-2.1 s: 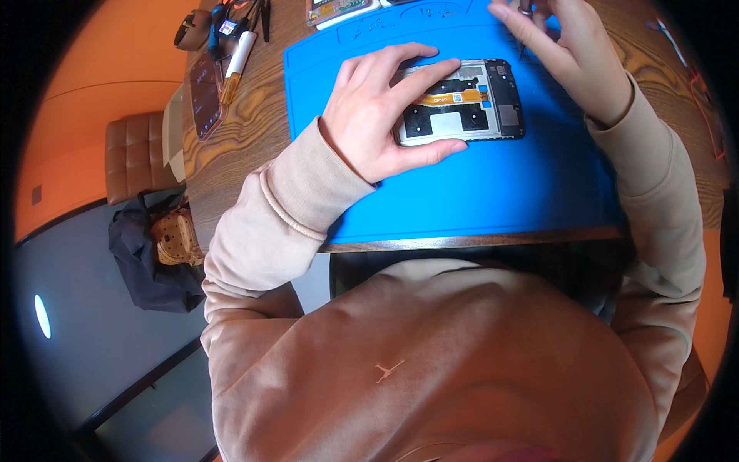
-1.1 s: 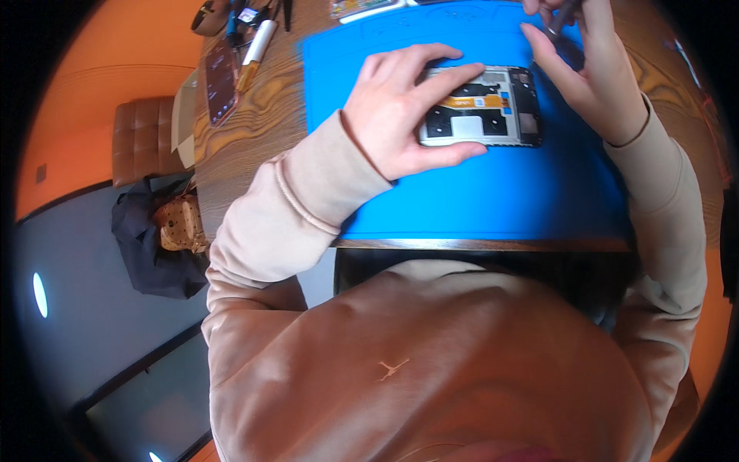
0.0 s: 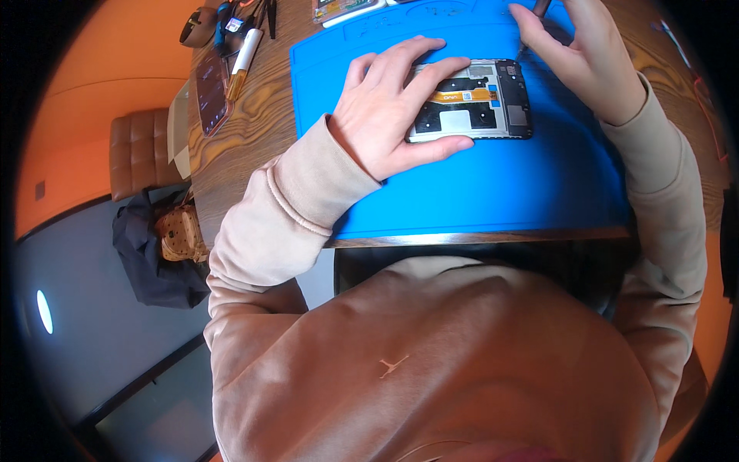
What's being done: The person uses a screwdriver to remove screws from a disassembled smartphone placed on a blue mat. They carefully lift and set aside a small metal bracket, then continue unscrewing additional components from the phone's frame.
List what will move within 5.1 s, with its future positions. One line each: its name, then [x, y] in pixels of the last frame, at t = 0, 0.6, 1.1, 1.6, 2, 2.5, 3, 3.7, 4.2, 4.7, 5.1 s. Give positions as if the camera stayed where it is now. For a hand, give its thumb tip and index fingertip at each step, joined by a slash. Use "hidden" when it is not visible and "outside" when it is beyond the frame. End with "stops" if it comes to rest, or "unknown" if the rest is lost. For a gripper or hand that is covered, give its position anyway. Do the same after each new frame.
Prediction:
gray precision screwdriver: [538, 14] [537, 21] [537, 25] [543, 21] [536, 24] [527, 24] [535, 38] [530, 33] [529, 25] [539, 19] [555, 26]
right hand: [519, 14]/outside [511, 18]/outside [521, 26]/outside [533, 12]/outside [514, 29]/[536, 6] [510, 39]/[530, 15] [523, 46]/[547, 40] [519, 41]/[532, 20] [519, 38]/[528, 11] [510, 28]/[546, 1] [526, 33]/[568, 10]

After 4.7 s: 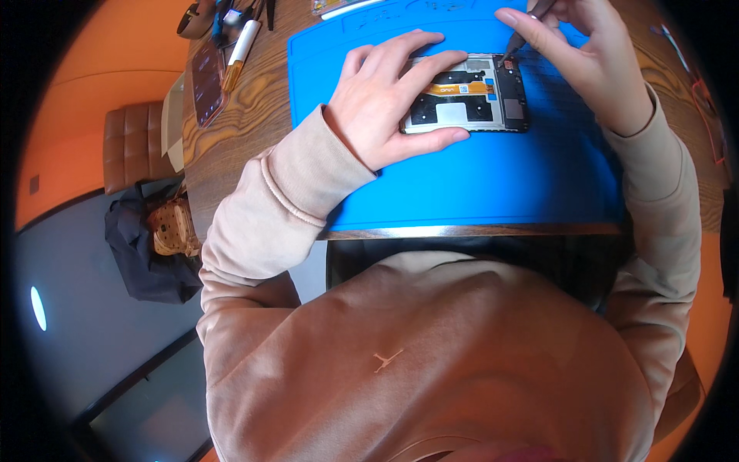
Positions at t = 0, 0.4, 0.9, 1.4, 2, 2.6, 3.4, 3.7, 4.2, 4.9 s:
gray precision screwdriver: [536, 15] [552, 23] [537, 26] [560, 31] [561, 32] [557, 36] [558, 37] [558, 38] [555, 41] [565, 35]
left hand: [456, 140]/[460, 57] [453, 132]/[458, 58] [445, 111]/[450, 97] [444, 117]/[449, 102] [444, 115]/[447, 102] [449, 113]/[447, 103] unknown
right hand: [507, 24]/outside [522, 29]/[565, 7] [511, 34]/[549, 5] [535, 31]/[561, 22] [531, 34]/[558, 22] [534, 39]/[562, 33] [547, 41]/[565, 25] [548, 49]/[560, 28] [547, 49]/[556, 23] [549, 42]/[568, 22]

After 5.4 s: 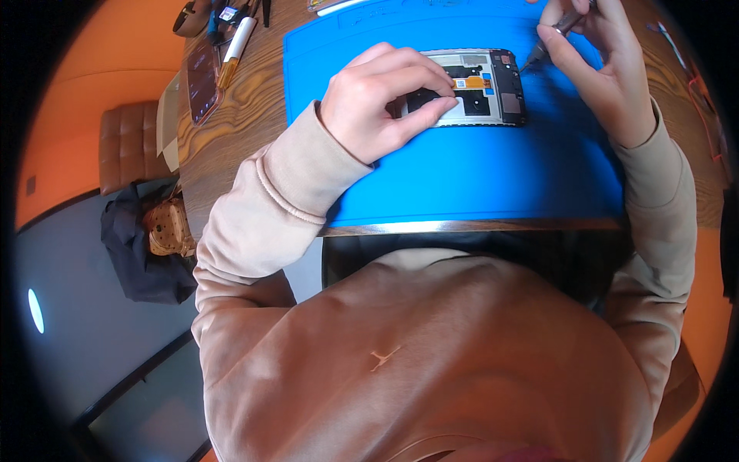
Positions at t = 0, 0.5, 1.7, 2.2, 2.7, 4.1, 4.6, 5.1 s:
gray precision screwdriver: [562, 27] [543, 30] outside [578, 1] [557, 15] [564, 23] [557, 24] [566, 77]
left hand: [444, 109]/[447, 93] [451, 98]/[452, 83] outside [486, 0]/outside [482, 19]/[471, 7] [472, 102]/[513, 70] [488, 107]/[510, 70] [484, 109]/[510, 67]
right hand: [546, 33]/[565, 13] [524, 43]/[563, 15] unknown

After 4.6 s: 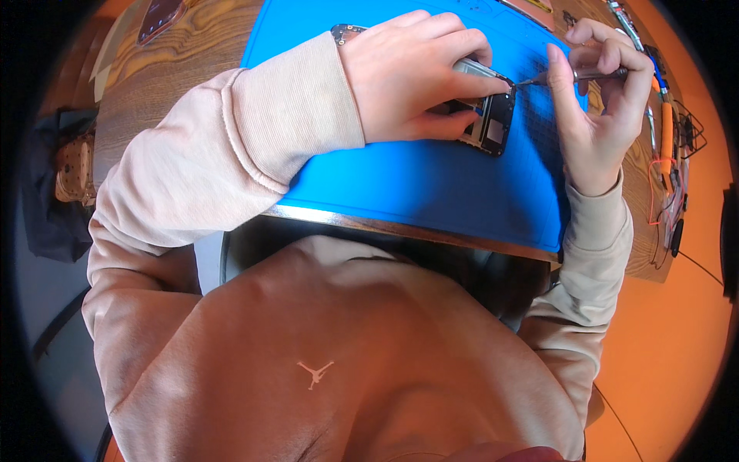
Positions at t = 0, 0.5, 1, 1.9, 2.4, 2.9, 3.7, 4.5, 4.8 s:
gray precision screwdriver: [577, 76] [558, 120] [565, 105] [580, 74] [580, 74] [589, 82] stops
left hand: [465, 116]/[504, 91] [461, 116]/[507, 89] [463, 115]/[499, 88] [458, 131]/[504, 85] [461, 128]/[503, 85] stops
right hand: [554, 57]/[591, 58] [564, 57]/[584, 27] [560, 118]/[567, 109] [555, 63]/[607, 55] [561, 66]/[607, 55] [575, 61]/[616, 63] [567, 59]/[611, 60] [564, 63]/[607, 54] [573, 67]/[619, 63]

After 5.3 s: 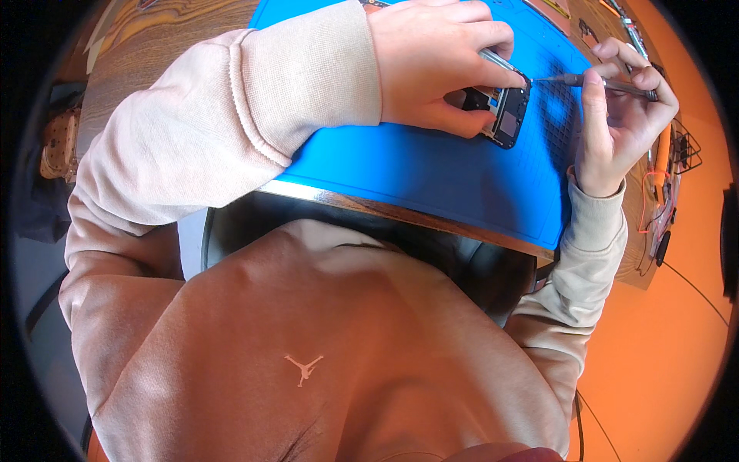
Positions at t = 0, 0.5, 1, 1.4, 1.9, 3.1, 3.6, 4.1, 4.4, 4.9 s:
gray precision screwdriver: [600, 84] [586, 74] [586, 74] [595, 78] [588, 75] stops
left hand: [476, 118]/[517, 81] [490, 88]/[487, 77] [481, 88]/[481, 80] [483, 86]/[481, 76] stops
right hand: [589, 73]/[635, 74] [589, 69]/[627, 71] [580, 64]/[622, 69] [587, 65]/[630, 73] [578, 65]/[623, 69] stops

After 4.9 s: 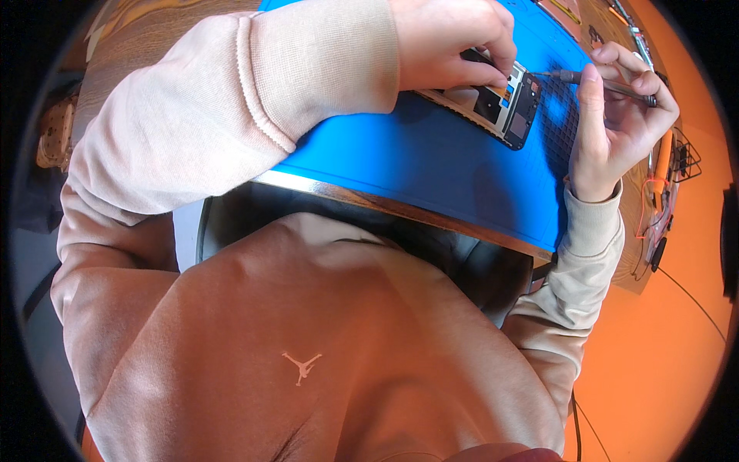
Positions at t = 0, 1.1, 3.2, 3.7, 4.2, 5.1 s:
gray precision screwdriver: [599, 83] [600, 80] [597, 101] [600, 122] [598, 135] [583, 130]
left hand: [497, 86]/[489, 76] [498, 87]/[490, 77] [474, 121]/[527, 80] [459, 122]/[518, 79] [471, 125]/[517, 82] [464, 119]/[529, 75]
right hand: [588, 70]/[633, 79] [586, 61]/[633, 74] [593, 70]/[614, 64] [594, 101]/[613, 101] [590, 117]/[613, 117] [570, 116]/[606, 127]

